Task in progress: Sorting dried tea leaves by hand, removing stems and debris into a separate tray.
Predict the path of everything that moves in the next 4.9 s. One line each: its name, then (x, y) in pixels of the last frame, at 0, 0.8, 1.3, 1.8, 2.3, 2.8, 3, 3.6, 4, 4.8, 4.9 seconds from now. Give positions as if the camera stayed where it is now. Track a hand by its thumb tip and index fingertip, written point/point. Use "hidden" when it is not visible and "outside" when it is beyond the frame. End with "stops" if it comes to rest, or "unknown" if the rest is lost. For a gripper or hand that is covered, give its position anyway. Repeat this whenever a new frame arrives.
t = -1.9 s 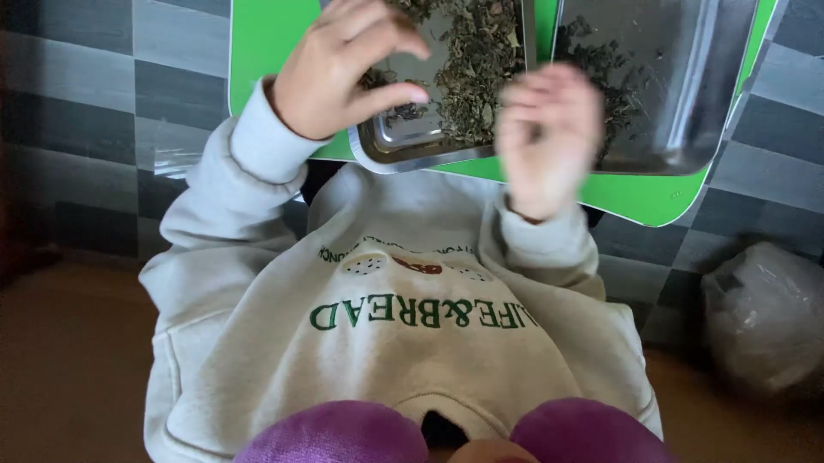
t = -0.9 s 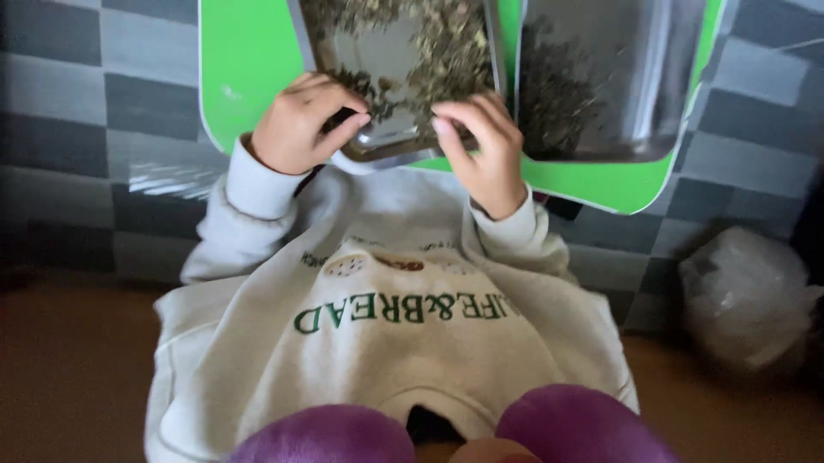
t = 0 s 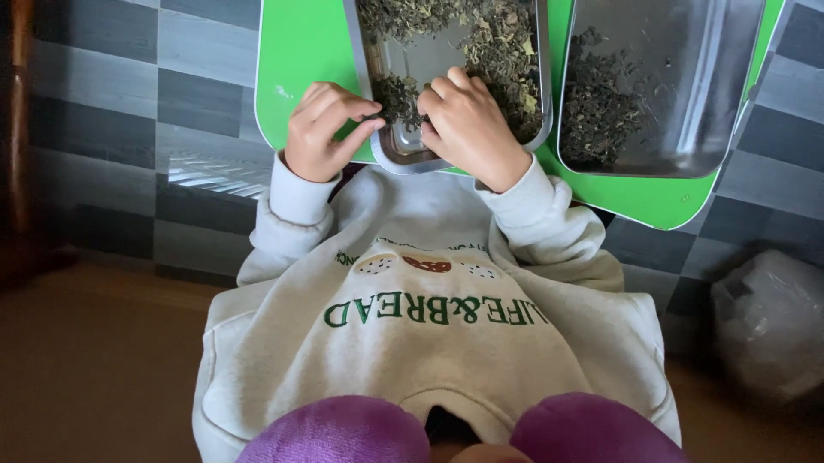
left hand: (384, 122)/(376, 110) (413, 121)/(415, 104) (403, 110)/(403, 90) (409, 117)/(401, 108) (412, 116)/(410, 103) (513, 146)/(498, 135) (498, 161)/(500, 111) (410, 120)/(403, 97) (417, 102)/(411, 104) (415, 104)/(410, 100) (427, 99)/(419, 94)
right hand: (426, 123)/(434, 117) (612, 103)/(610, 102) (471, 136)/(477, 125) (414, 132)/(425, 120) (483, 127)/(484, 125) (514, 119)/(495, 111) (574, 121)/(571, 116) (640, 133)/(618, 122) (569, 137)/(551, 134) (466, 121)/(463, 97) (477, 110)/(454, 85)

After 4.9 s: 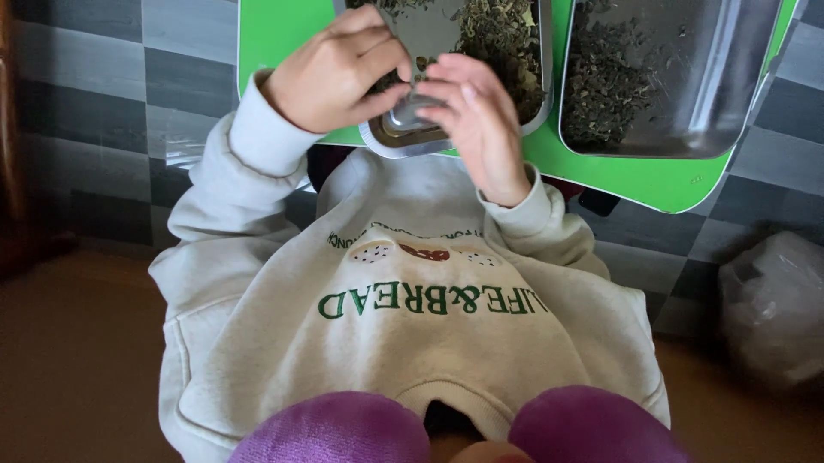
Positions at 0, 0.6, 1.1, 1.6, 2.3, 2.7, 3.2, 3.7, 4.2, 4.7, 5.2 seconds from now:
left hand: (411, 78)/(403, 72) (408, 85)/(395, 76) (411, 79)/(428, 65) (414, 69)/(412, 56) (396, 119)/(389, 96) (370, 72)/(370, 40) (368, 55)/(379, 35) (369, 45)/(369, 42) (396, 48)/(388, 49) (380, 66)/(376, 54) (391, 64)/(387, 53)
right hand: (465, 89)/(441, 62) (624, 96)/(589, 118) (676, 72)/(662, 66) (650, 96)/(635, 90) (744, 196)/(774, 196) (653, 111)/(667, 67) (571, 102)/(557, 89) (403, 66)/(400, 45) (415, 64)/(414, 49) (417, 66)/(421, 59) (424, 70)/(429, 60)

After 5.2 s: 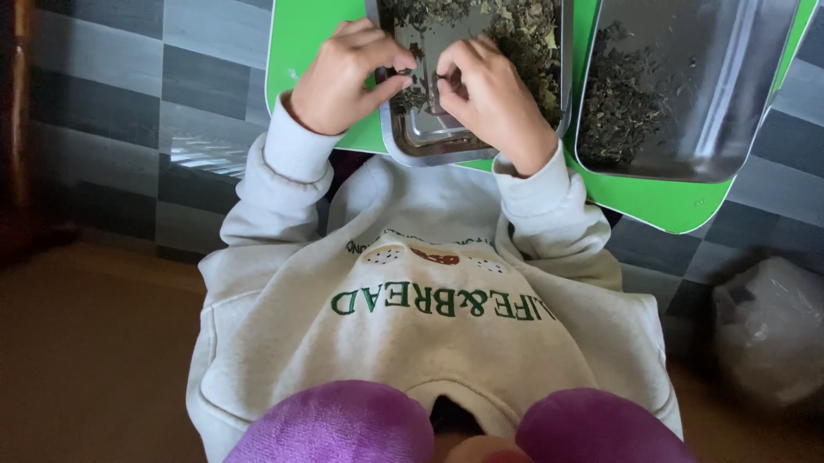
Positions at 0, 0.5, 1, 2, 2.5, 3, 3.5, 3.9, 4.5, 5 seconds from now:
left hand: (411, 76)/(409, 66) (421, 95)/(417, 81) (505, 116)/(527, 101) (419, 47)/(425, 52) (371, 12)/(382, 6) (391, 46)/(396, 31) (436, 87)/(440, 81) (436, 77)/(438, 74) (424, 75)/(434, 76) (469, 115)/(472, 105)
right hand: (442, 83)/(448, 75) (489, 100)/(489, 91) (503, 72)/(490, 65) (705, 142)/(682, 106) unknown

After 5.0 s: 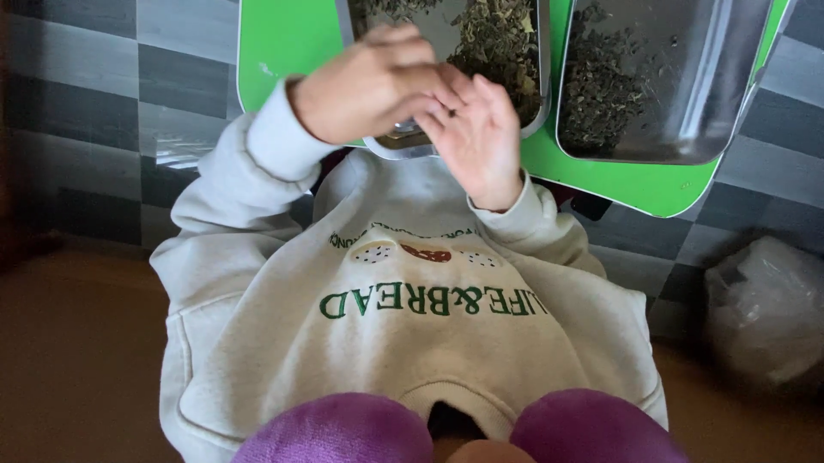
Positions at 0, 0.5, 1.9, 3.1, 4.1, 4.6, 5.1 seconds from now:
left hand: (445, 110)/(449, 100) (430, 99)/(446, 94) (257, 81)/(261, 131) (334, 75)/(310, 109) (376, 98)/(371, 93) (333, 80)/(331, 68) (343, 83)/(337, 78)
right hand: (479, 77)/(457, 91) (656, 106)/(637, 78) (406, 98)/(407, 71) (391, 98)/(392, 87) (475, 79)/(470, 77) (397, 107)/(395, 91) (400, 115)/(396, 101)

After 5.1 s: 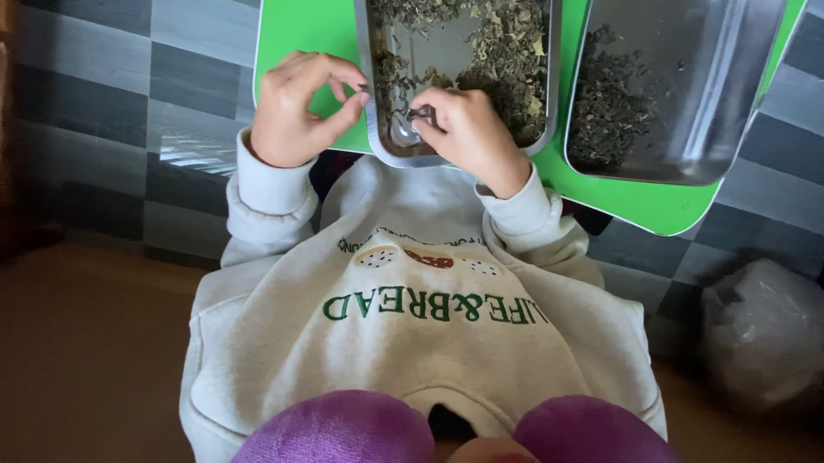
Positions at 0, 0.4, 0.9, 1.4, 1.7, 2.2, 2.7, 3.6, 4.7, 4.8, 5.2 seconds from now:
dark dried tea stem: (420, 114) (418, 115) (449, 137) (469, 172) (478, 187) hidden hidden hidden hidden hidden hidden
left hand: (365, 90)/(360, 84) (367, 97)/(364, 92) (361, 99)/(357, 97) (460, 213)/(458, 203) (438, 150)/(439, 133) (394, 79)/(400, 77) (397, 72)/(399, 78) (362, 121)/(368, 121) (368, 110)/(355, 107) (369, 109)/(356, 106) (371, 109)/(363, 106)
right hand: (415, 123)/(412, 109) (415, 123)/(419, 109) (446, 138)/(447, 141) (439, 164)/(434, 181) (484, 156)/(474, 175) (724, 133)/(684, 109) (640, 154)/(620, 151) (567, 99)/(623, 47) (375, 141)/(408, 55) (389, 151)/(434, 64) (388, 167)/(422, 78)

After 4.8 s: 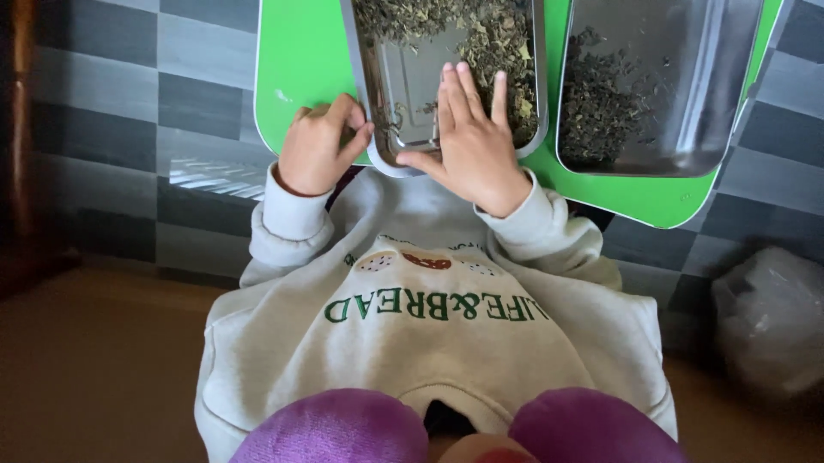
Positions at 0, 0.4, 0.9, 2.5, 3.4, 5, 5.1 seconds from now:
left hand: (368, 125)/(356, 124) (370, 125)/(362, 123) (372, 130)/(364, 121) (379, 114)/(362, 110) (360, 112)/(332, 94) (376, 104)/(353, 75) (377, 101)/(358, 68)
right hand: (389, 164)/(428, 79) (389, 180)/(418, 93) (403, 179)/(436, 106) (412, 168)/(434, 140) outside (623, 247)/(697, 283) (588, 142)/(684, 198)

